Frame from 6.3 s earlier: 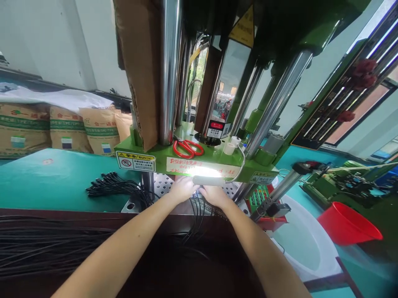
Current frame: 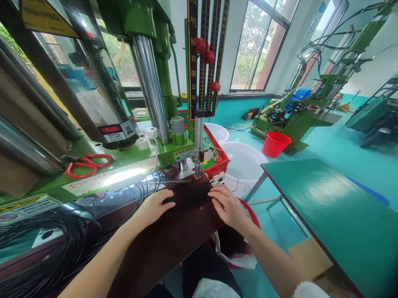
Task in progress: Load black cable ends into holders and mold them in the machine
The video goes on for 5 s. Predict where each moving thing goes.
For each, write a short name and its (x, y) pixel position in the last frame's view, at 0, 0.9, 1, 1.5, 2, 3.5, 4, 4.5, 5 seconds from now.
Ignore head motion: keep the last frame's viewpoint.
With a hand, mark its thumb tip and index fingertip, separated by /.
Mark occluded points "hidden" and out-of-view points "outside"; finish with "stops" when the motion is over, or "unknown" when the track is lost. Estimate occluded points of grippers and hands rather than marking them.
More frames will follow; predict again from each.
metal holder bar: hidden hidden hidden hidden (186, 175) (190, 187) (190, 190) (185, 194) (189, 194)
bunch of black cables with metal plugs: hidden (180, 256) (184, 243) (195, 233) (177, 222) (182, 220) (183, 220) (179, 226) (181, 224)
left hand: (174, 201)/(173, 202) outside (189, 267)/(190, 278) (206, 228)/(208, 236) (184, 205)/(185, 211) (192, 209)/(193, 216) (196, 209)/(194, 216) (190, 211)/(189, 216) (188, 208)/(188, 217)
right hand: (214, 200)/(206, 196) (164, 265)/(147, 264) (165, 265)/(149, 250) (183, 221)/(169, 212) (186, 185)/(180, 177) (203, 204)/(197, 197) stops

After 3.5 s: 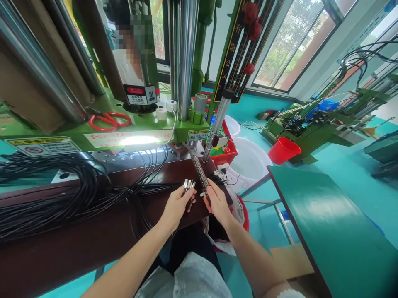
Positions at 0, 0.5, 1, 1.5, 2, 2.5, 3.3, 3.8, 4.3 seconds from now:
metal holder bar: (198, 168) (197, 171) (192, 173) (196, 174) (189, 178) (190, 175) stops
bunch of black cables with metal plugs: (185, 195) (186, 195) (182, 199) (184, 199) (181, 204) (174, 206) (181, 201) stops
left hand: (197, 188)/(196, 195) (201, 189)/(197, 195) (195, 189)/(192, 194) (193, 186)/(192, 195) (189, 187)/(188, 196) (175, 206)/(176, 204) (183, 185)/(184, 190) stops
right hand: (208, 186)/(202, 179) (208, 186)/(203, 179) (204, 189)/(200, 180) (207, 188)/(201, 180) (202, 195)/(198, 182) (204, 193)/(200, 184) stops

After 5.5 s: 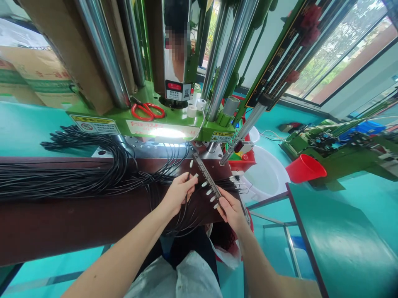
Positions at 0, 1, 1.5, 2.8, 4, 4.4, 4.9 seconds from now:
metal holder bar: (207, 176) (210, 177) (206, 172) (207, 178) (177, 170) (179, 167) (178, 160)
bunch of black cables with metal plugs: (194, 201) (193, 198) (191, 197) (190, 199) (177, 197) (175, 192) (175, 177)
left hand: (200, 176)/(193, 184) (179, 163)/(178, 163) (227, 190)/(222, 192) (197, 172)/(192, 178) (160, 171)/(162, 168) (169, 161)/(169, 162) (168, 164)/(170, 162)
right hand: (221, 196)/(215, 186) (222, 196)/(216, 186) (220, 196)/(218, 204) (220, 197)/(214, 186) (203, 173)/(197, 171) (200, 168)/(195, 165) unknown

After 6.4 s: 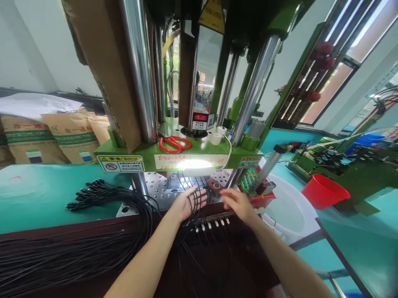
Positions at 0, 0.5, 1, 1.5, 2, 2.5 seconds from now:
metal holder bar: hidden hidden (200, 176) (195, 177) (202, 193) (203, 195)
bunch of black cables: (196, 203) (195, 201) (207, 211) (202, 271) (79, 201) (138, 204)
left hand: (197, 188)/(199, 187) (196, 185)/(196, 182) (210, 194)/(214, 192) (214, 285)/(220, 293) (86, 191)/(87, 191) (112, 192)/(120, 194)

